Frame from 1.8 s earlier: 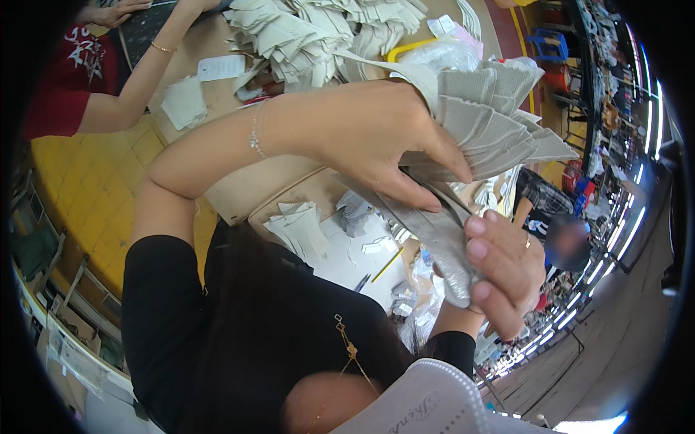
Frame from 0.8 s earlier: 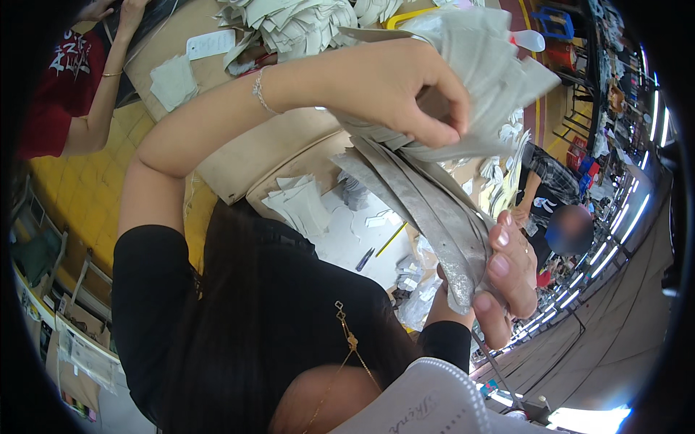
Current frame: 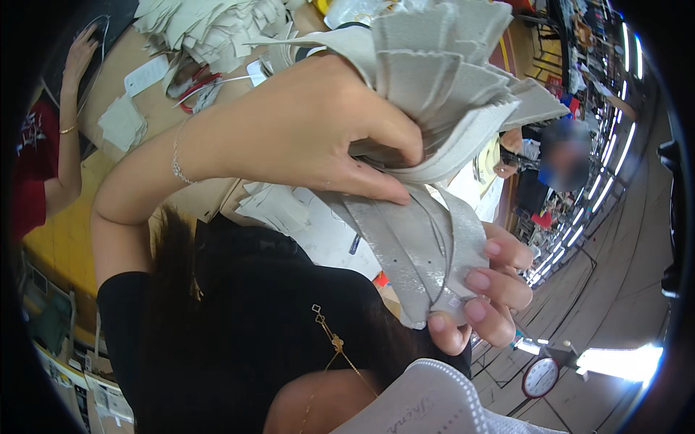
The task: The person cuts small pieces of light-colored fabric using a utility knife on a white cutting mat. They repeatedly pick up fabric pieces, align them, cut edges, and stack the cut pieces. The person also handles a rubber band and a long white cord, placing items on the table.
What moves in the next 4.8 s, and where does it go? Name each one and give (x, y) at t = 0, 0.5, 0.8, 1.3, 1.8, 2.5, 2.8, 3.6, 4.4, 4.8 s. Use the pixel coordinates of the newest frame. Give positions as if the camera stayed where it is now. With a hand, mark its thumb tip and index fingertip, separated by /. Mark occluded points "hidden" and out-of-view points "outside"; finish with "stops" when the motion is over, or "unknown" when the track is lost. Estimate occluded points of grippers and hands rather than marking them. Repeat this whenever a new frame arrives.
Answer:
large bunch of curved beige fabric strips: (440, 92) (417, 75) (394, 42) (303, 3) (427, 80) (390, 113) (389, 114) (309, 59) hidden hidden
thin bunch of grey-beige fabric strips: (413, 244) (406, 223) (399, 205) (397, 248) (411, 192) (407, 191) (385, 187) (355, 105) (303, 120) (276, 104)
left hand: (389, 195)/(392, 157) (397, 163)/(410, 142) (382, 115)/(392, 97) outside (398, 149)/(407, 139) (397, 192)/(382, 177) (385, 173)/(377, 179) (313, 95)/(277, 19) unknown
right hand: (413, 320)/(426, 322) (437, 294)/(494, 284) (457, 278)/(495, 276) (470, 349)/(482, 348) (471, 235)/(492, 210) (414, 197)/(464, 208) (399, 200)/(464, 179) (339, 124)/(383, 50) (322, 136)/(333, 100) (306, 115)/(311, 83)

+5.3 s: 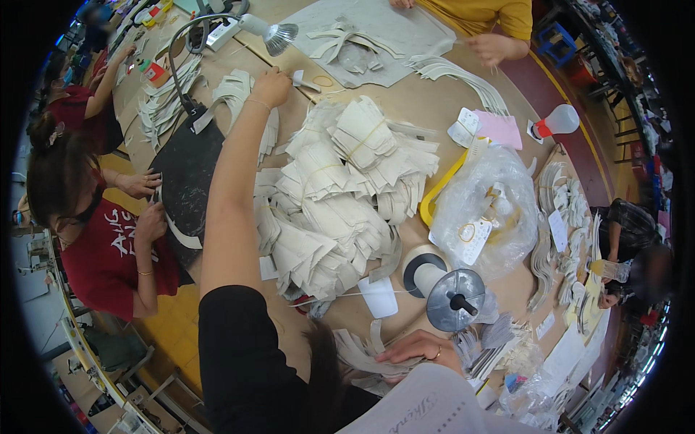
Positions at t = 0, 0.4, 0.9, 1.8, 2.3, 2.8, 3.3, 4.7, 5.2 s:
thin bunch of grey-beige fabric strips: (369, 356) (380, 361) (373, 368) (249, 93) (255, 106) stops
single curved beige fabric strip: (298, 80) (265, 41) (191, 128) (182, 179) stops
small stack of short cream fabric pieces: (238, 305) (238, 305) (238, 305) (238, 305) (238, 305) (237, 306) (251, 316) (204, 249) (235, 68)
left hand: (282, 88)/(287, 78) (253, 62)/(252, 51) (197, 133)/(185, 112) (227, 166)/(207, 156) (218, 166)/(198, 158) (247, 294)/(238, 271) (257, 304)/(245, 284) (193, 237)/(205, 230) (221, 67)/(223, 71)
right hand: (385, 379)/(389, 359) (387, 383)/(391, 364) (380, 395)/(386, 377) (259, 57)/(278, 53) (246, 111)/(252, 99) (340, 400)/(338, 390) (342, 391)/(339, 379) (341, 385)/(339, 373) (345, 370)/(343, 359)

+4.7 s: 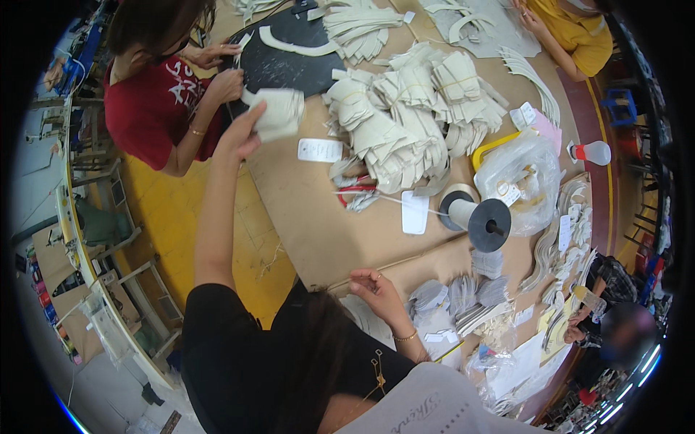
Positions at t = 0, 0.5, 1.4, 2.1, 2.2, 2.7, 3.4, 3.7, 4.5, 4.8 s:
small stack of short cream fabric pieces: (277, 113) outside (449, 28) hidden hidden hidden hidden hidden hidden hidden
short narrow white tape strip: hidden hidden hidden (409, 332) (409, 331) (397, 367) (374, 379) (406, 407) (422, 425) (401, 431)
single flared cream fabric piece: hidden hidden hidden hidden hidden hidden hidden hidden (378, 300) (387, 358)
left hand: (265, 102)/(275, 103) outside (374, 113)/(398, 80) (394, 324)/(398, 315) (397, 318)/(403, 310) (390, 366)/(391, 359) (355, 369)/(353, 367) (358, 337)/(359, 329) (376, 307)/(376, 294) (396, 360)/(398, 353)
right hand: (351, 286)/(351, 275) (359, 273)/(358, 264) (365, 308)/(364, 295) (406, 351)/(412, 347) (410, 344)/(416, 341) (400, 378)/(402, 375) (407, 394)/(410, 392) (419, 410)/(422, 407) (422, 424)/(426, 420) outside/(417, 433)

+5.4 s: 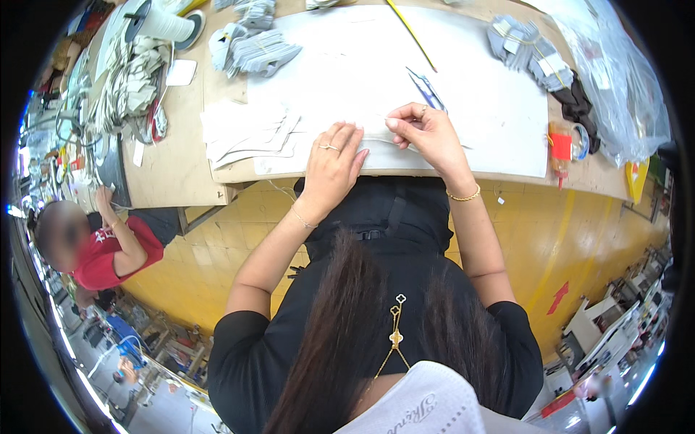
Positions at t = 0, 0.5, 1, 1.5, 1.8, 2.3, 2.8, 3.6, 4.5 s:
short narrow white tape strip: (396, 123) (356, 112) (352, 114) (372, 120) (378, 125) (382, 126) (410, 131) (414, 132) (403, 150)
single flared cream fabric piece: (375, 136) (364, 137) (364, 137) (368, 133) (369, 134) (364, 129) (397, 138) (394, 137) (391, 170)
left hand: (360, 150)/(361, 129) (357, 145)/(357, 127) (357, 146)/(356, 127) (356, 142)/(354, 118) (355, 141)/(354, 110) (361, 149)/(379, 123) (373, 155)/(384, 127) (396, 160)/(411, 131) (404, 159)/(416, 138)
right hand: (389, 120)/(388, 120) (356, 108)/(362, 114) (352, 109)/(362, 115) (384, 117)/(391, 124) (388, 124)/(396, 132) (384, 124)/(395, 133) (431, 134)/(439, 141) (431, 133)/(437, 141) (425, 120)/(430, 120)

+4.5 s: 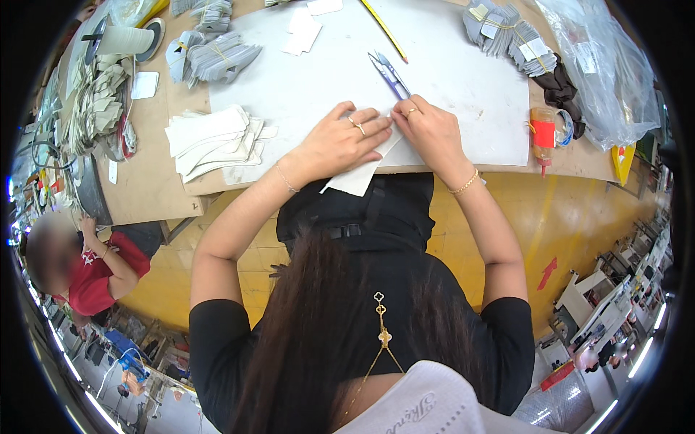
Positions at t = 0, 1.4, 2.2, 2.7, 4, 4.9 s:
single flared cream fabric piece: (364, 168) (367, 153) (381, 154) (381, 156) (378, 164) (340, 97)
left hand: (376, 155)/(387, 133) (355, 126)/(355, 91) (362, 139)/(363, 119) (364, 138)/(362, 125) (364, 139)/(370, 112) (100, 173)/(106, 189)
right hand: (396, 113)/(402, 113) (402, 125)/(389, 108) (382, 103)/(384, 99) (377, 106)/(381, 99) (383, 141)/(355, 126) (349, 107)/(346, 78)

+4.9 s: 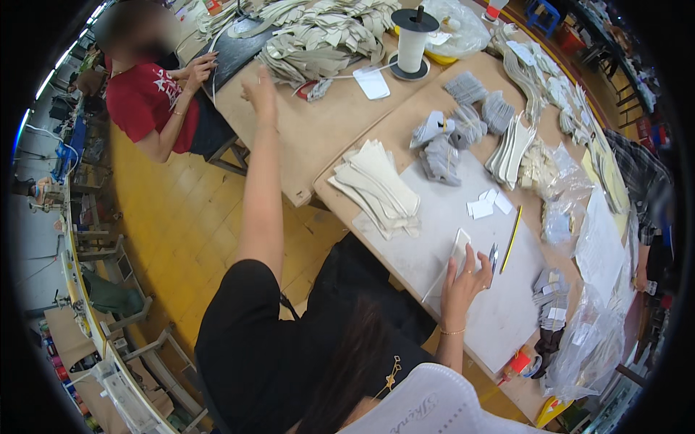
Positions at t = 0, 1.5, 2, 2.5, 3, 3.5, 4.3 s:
single flared cream fabric piece: (456, 255) (459, 253) (455, 257) (451, 253) (443, 261) stops
big bundle of beige fabric pieces: (309, 52) (203, 81) (349, 8) (369, 4) (369, 4) hidden hidden
long white tape from spool: (347, 76) (347, 76) (347, 76) (384, 68) (379, 70) (419, 209) (493, 197)
black spool of white tape: (412, 44) (412, 44) (412, 44) (412, 44) (412, 44) (374, 64) (397, 54)
left hand: (270, 65)/(249, 75) (166, 59)/(188, 44) outside (387, 61)/(378, 59) (377, 82)/(370, 88) (424, 314)/(417, 309) (423, 380)/(418, 357)
right hand: (449, 262)/(467, 247) (443, 265)/(451, 252) (456, 254)/(463, 243) (453, 247)/(457, 235) (430, 226)/(433, 217) (457, 135)/(431, 137) (576, 239)/(570, 246)

